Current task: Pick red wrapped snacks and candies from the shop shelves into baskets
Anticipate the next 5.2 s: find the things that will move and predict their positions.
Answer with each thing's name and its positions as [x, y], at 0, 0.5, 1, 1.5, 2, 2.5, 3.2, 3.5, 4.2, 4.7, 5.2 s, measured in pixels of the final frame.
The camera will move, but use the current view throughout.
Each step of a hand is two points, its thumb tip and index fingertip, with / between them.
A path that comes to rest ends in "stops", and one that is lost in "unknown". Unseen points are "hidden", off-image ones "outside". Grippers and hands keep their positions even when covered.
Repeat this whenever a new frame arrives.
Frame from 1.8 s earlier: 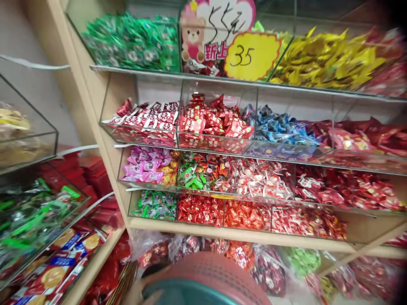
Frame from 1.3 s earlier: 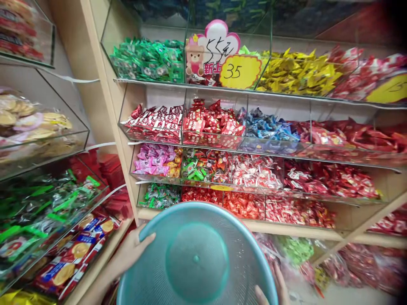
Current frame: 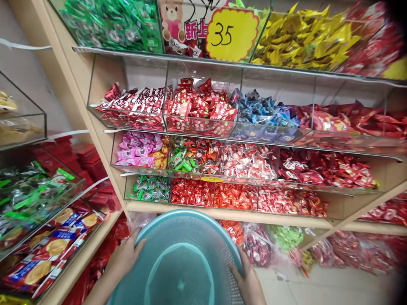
teal plastic mesh basket: [180, 271] [177, 268] [174, 265] [171, 254] [170, 248] [171, 251] [172, 256] [182, 258] [185, 263] [182, 259] [176, 255]
left hand: [142, 238]/[140, 229] [173, 273]/[192, 255] [178, 222]/[184, 228] [168, 206]/[172, 205] [209, 252]/[208, 225] [207, 258]/[213, 239] [172, 209]/[169, 208] [172, 216]/[171, 211] [171, 216]/[171, 210] [168, 215]/[166, 213] [178, 212]/[170, 209]

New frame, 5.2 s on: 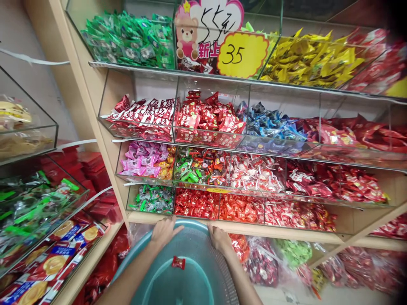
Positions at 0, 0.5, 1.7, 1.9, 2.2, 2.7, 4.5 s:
teal plastic mesh basket: [181, 273] [177, 257] [190, 282] [185, 278] [181, 273] [177, 259] hidden
red wrapped candy: hidden hidden [199, 260] [193, 271] [188, 260] stops
left hand: [184, 225]/[175, 220] [180, 225]/[174, 222] [189, 228]/[180, 229] [185, 228]/[177, 228] [181, 230]/[174, 228] [176, 226]/[170, 223] unknown
right hand: [209, 224]/[210, 233] [205, 212]/[204, 211] [201, 248]/[202, 256] [196, 260]/[194, 267] [191, 252]/[193, 258] [192, 207]/[194, 214] unknown

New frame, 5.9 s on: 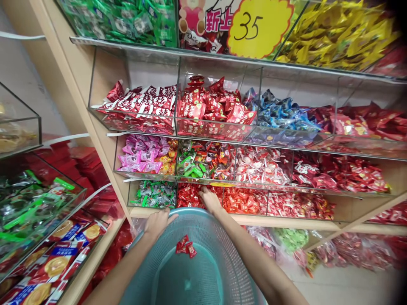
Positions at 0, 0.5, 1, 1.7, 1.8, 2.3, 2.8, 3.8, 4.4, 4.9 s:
teal plastic mesh basket: [189, 267] [189, 267] [188, 275] stops
red wrapped candy: hidden hidden [187, 226] [193, 237] stops
red wrapped candy: hidden hidden hidden hidden hidden hidden [195, 216] [198, 244] stops
right hand: [202, 197]/[199, 196] [204, 192]/[203, 193] [191, 219]/[194, 218] [199, 232]/[195, 232] [197, 231]/[194, 231] [189, 201]/[193, 197] [196, 221]/[197, 216] [198, 229]/[195, 220] [197, 201]/[197, 203] [192, 213]/[192, 217]

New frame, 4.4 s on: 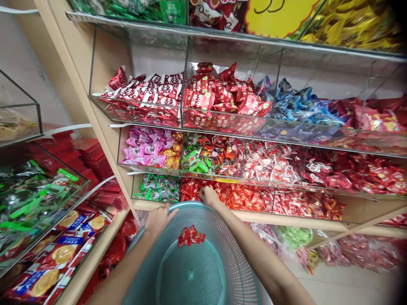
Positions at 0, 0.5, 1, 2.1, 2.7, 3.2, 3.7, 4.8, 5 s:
red wrapped candy: hidden [188, 213] [189, 227] [189, 229] [189, 229] [189, 229] [189, 229] hidden hidden
right hand: [201, 196]/[201, 198] [195, 208]/[195, 212] [195, 225]/[193, 227] [192, 197]/[196, 193] [196, 198]/[198, 194] [206, 232]/[203, 224] [203, 234]/[201, 222] [203, 195]/[201, 195] [206, 216]/[204, 218]

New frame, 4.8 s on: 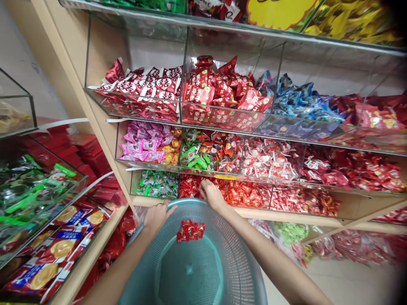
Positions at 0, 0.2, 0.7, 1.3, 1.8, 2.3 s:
right hand: [202, 191]/[200, 191] [204, 213]/[203, 214] [205, 219]/[203, 222] [203, 193]/[203, 194] [201, 217]/[200, 219] [200, 219]/[202, 225]

